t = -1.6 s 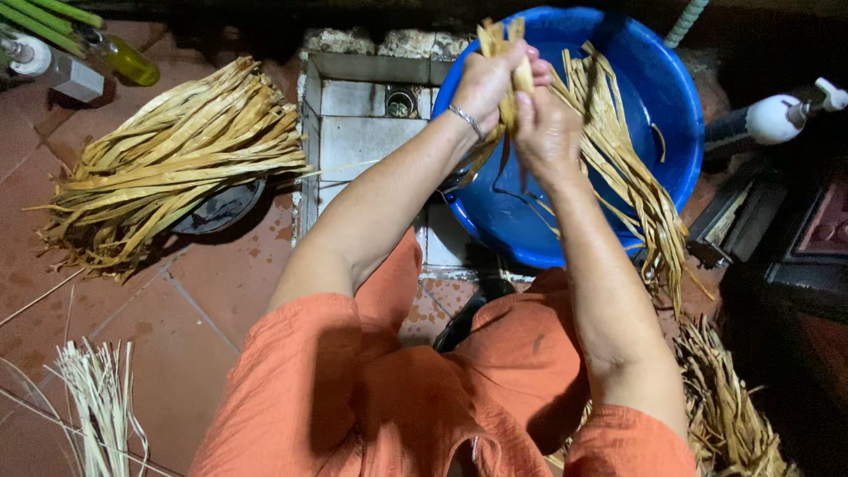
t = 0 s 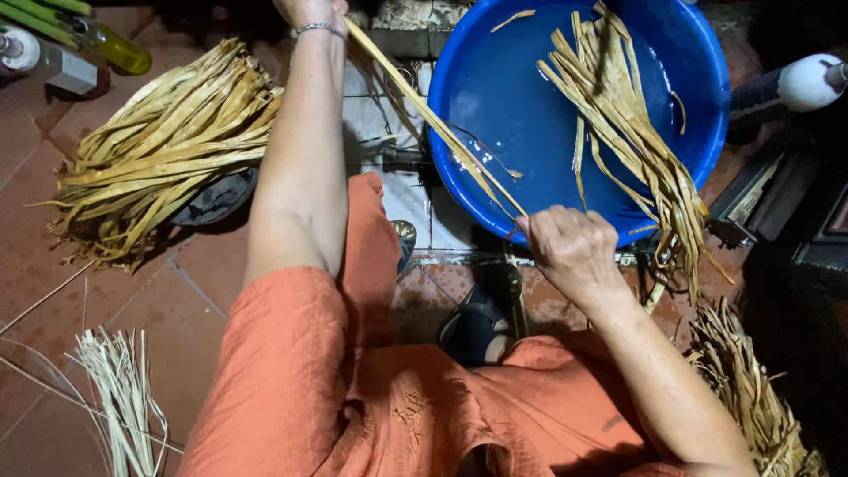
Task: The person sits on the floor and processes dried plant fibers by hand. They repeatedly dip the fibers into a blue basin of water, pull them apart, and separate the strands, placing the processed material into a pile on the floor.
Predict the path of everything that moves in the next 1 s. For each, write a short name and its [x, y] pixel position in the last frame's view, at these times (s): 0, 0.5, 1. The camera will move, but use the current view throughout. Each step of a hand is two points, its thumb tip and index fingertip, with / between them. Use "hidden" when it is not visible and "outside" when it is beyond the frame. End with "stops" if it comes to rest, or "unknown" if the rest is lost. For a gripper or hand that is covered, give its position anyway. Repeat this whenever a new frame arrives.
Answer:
small bunch of wet tan fibers: [431, 119] [425, 126] [425, 143]
right hand: [518, 219]/[543, 235] [584, 257]/[605, 269] [579, 194]/[590, 202]

